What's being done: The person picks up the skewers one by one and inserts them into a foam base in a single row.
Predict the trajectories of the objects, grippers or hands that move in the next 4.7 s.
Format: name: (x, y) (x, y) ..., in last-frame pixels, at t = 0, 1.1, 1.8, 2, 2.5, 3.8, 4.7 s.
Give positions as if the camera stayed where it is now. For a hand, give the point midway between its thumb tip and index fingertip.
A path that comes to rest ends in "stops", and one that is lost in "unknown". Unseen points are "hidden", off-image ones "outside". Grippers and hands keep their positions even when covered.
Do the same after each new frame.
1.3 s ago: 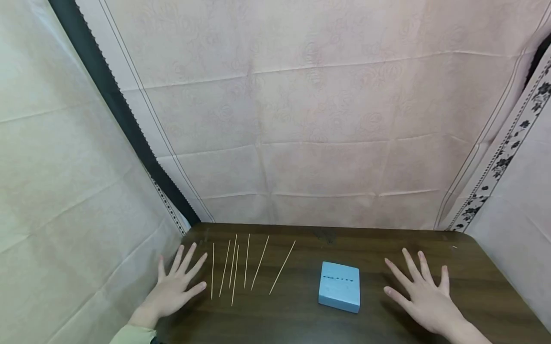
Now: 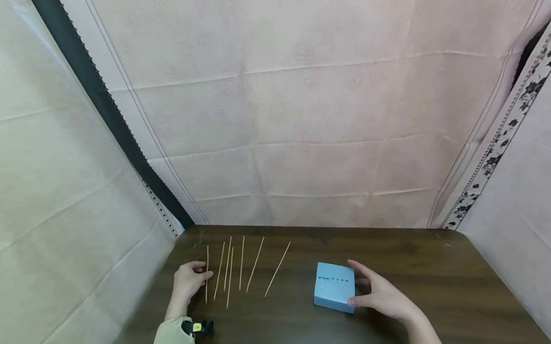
thin wooden skewer: (207, 274) (206, 276) (207, 275) (207, 276) (207, 275) (219, 245) (298, 239)
left hand: (206, 269) (204, 275) (202, 276) (203, 276) (202, 280) (219, 253) (301, 245)

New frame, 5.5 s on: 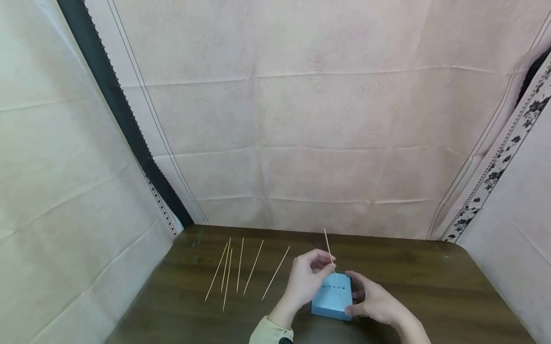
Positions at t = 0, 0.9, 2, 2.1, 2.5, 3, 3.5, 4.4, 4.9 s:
thin wooden skewer: (331, 257) (339, 265) (342, 266) (342, 267) (343, 268) (345, 270) stops
left hand: (334, 263) (341, 267) (343, 269) (343, 269) (344, 271) (345, 274) stops

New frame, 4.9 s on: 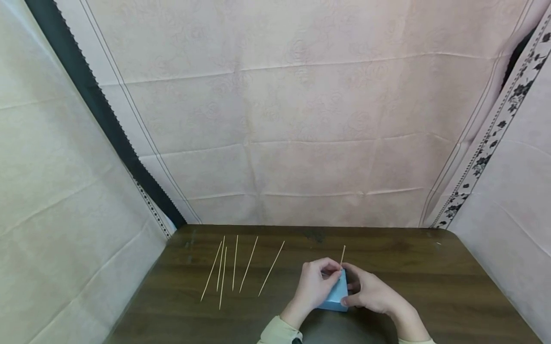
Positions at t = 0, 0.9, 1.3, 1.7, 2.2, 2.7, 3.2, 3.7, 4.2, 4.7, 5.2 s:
thin wooden skewer: (211, 271) (211, 271) (211, 271) (211, 271) (211, 271) (211, 271) (209, 270) (208, 271) (206, 275) (204, 279) (201, 284)
left hand: (340, 270) (339, 270) (333, 271) (304, 272) (242, 266) (212, 261) (212, 260) (211, 264) (208, 269) (205, 272) (203, 275)

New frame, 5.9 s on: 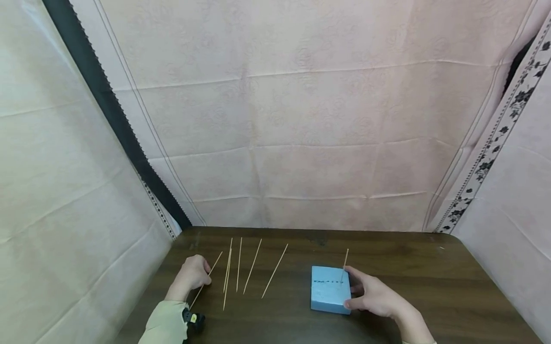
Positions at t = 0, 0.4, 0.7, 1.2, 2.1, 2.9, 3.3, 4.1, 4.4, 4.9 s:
thin wooden skewer: (205, 282) (204, 282) (204, 281) (209, 274) (228, 254) (246, 245) (258, 244) (293, 242) (306, 240) (323, 241)
left hand: (206, 278) (206, 277) (206, 277) (210, 269) (226, 252) (245, 245) (257, 243) (292, 243) (306, 245) (324, 249)

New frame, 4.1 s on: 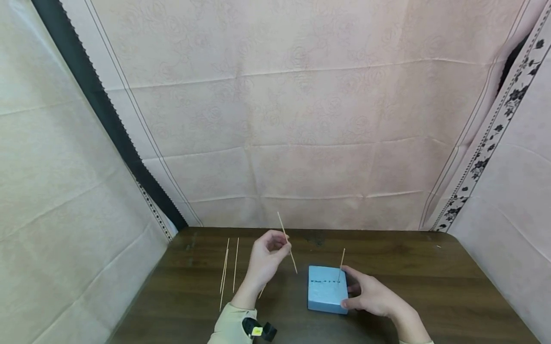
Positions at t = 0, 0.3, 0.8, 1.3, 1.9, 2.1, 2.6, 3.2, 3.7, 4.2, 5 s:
thin wooden skewer: (288, 243) (300, 241) (317, 241) (325, 244) (331, 250) (334, 253) (334, 259) (337, 264) stops
left hand: (288, 243) (302, 245) (320, 249) (326, 250) (332, 254) (334, 255) (335, 261) (336, 268) stops

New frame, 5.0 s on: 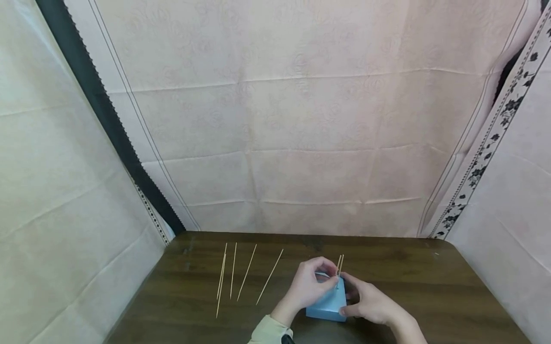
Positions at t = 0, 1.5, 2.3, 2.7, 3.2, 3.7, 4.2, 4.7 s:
thin wooden skewer: (221, 270) (221, 270) (221, 270) (221, 271) (216, 274) (214, 273) (210, 275) (207, 277)
left hand: (337, 275) (220, 263) (219, 268) (219, 270) (214, 272) (212, 272) (210, 273) (206, 274)

